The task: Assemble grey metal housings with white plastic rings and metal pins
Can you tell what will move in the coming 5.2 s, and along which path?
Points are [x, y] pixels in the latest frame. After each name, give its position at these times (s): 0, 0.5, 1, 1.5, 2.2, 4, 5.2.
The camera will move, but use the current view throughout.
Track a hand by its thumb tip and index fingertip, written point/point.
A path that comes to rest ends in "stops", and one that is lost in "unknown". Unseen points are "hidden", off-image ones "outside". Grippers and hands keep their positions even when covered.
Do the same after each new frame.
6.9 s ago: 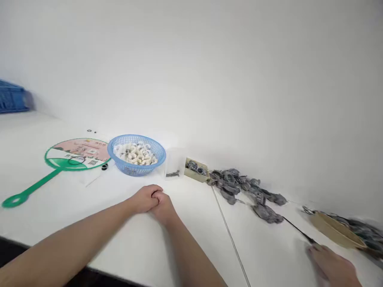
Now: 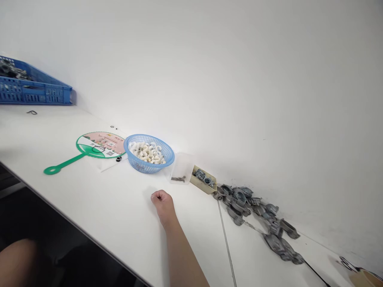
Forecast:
grey metal housing: hidden hidden hidden hidden hidden [94, 127] [157, 188]
right hand: [153, 196]/[152, 199] [153, 193]/[153, 197] [150, 199]/[150, 194] [151, 195]/[149, 191] [156, 188]/[154, 187] [157, 182]/[157, 189] [161, 194]/[161, 193]

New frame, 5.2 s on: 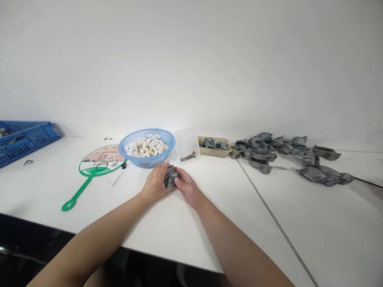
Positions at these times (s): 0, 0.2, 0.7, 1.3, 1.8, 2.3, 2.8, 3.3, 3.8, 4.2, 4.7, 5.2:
grey metal housing: [171, 178] [179, 179] [175, 180] [172, 178] [172, 179] [171, 178] [172, 179] [173, 179] [170, 180] [171, 183] [171, 178] [168, 175]
white plastic ring: hidden hidden hidden hidden hidden hidden hidden hidden [149, 136] [169, 169] [174, 180] [175, 178]
left hand: [174, 181]/[169, 160] [173, 183]/[178, 172] [179, 188]/[166, 160] [170, 182]/[175, 173] [160, 180]/[166, 169] [153, 169]/[155, 164] [147, 142]/[149, 140] [154, 141]/[153, 140] [152, 138]/[150, 137] [165, 168]/[164, 166] [168, 180]/[172, 178] [168, 183]/[172, 182]
right hand: [178, 181]/[178, 180] [174, 183]/[174, 179] [177, 182]/[175, 173] [174, 180]/[174, 168] [168, 186]/[173, 171] [168, 187]/[172, 172] [171, 187]/[173, 173] [173, 186]/[174, 172] [169, 188]/[172, 173] [175, 180]/[179, 166] [171, 185]/[174, 172] [174, 184]/[174, 176]

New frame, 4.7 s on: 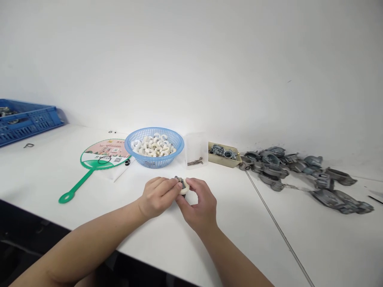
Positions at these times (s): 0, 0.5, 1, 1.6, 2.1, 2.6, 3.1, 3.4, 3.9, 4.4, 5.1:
grey metal housing: [181, 186] [177, 182] [180, 191] [172, 186] [172, 183] stops
white plastic ring: [184, 188] [185, 186] [187, 184] [179, 184] [180, 183] stops
left hand: [177, 187]/[182, 186] [177, 190]/[182, 190] [174, 188]/[181, 181] [174, 194]/[180, 176] [177, 187]/[182, 176] [179, 189]/[182, 176] [178, 188]/[179, 176] [177, 188]/[179, 176] [178, 193]/[179, 175] [178, 193]/[179, 175] [178, 192]/[176, 170]
right hand: [179, 192]/[185, 180] [183, 192]/[185, 185] [184, 189]/[191, 178] [179, 188]/[179, 176] [176, 187]/[179, 176] [178, 187]/[179, 174] [178, 186]/[178, 174] [178, 187]/[177, 175] [177, 185]/[180, 174] stops

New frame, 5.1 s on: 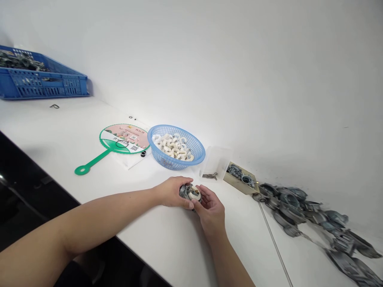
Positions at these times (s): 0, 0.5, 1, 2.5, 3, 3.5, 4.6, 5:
grey metal housing: [187, 192] [188, 197] [192, 200] [195, 203] stops
white plastic ring: [194, 194] [193, 197] [195, 199] stops
left hand: [194, 206]/[193, 180] [201, 176]/[198, 161] [221, 184]/[223, 181] [215, 188]/[212, 184] [214, 188]/[212, 184] [212, 187]/[210, 182] stops
right hand: [193, 196]/[199, 185] [193, 201]/[196, 189] [194, 204]/[196, 192] [195, 208]/[196, 192] [195, 208]/[196, 194] stops

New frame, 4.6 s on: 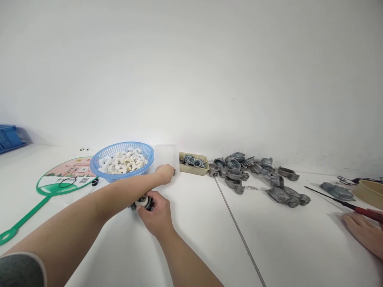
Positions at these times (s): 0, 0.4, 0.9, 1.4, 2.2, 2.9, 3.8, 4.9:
grey metal housing: [142, 203] [142, 203] [139, 200] [137, 198] [137, 197] [138, 196] [138, 196] [135, 195]
white plastic ring: [142, 201] [142, 200] [142, 199] [141, 196] [141, 194] stops
left hand: [171, 179]/[169, 175] [170, 179]/[169, 175] [168, 170]/[171, 167] [129, 188]/[131, 187] [127, 198]/[128, 199] [128, 197]/[131, 197] [129, 197]/[134, 194] [136, 196]/[141, 187]
right hand: [141, 206]/[142, 195] [141, 206]/[142, 195] [140, 204]/[143, 193] [138, 200]/[143, 188] [137, 197]/[146, 187] stops

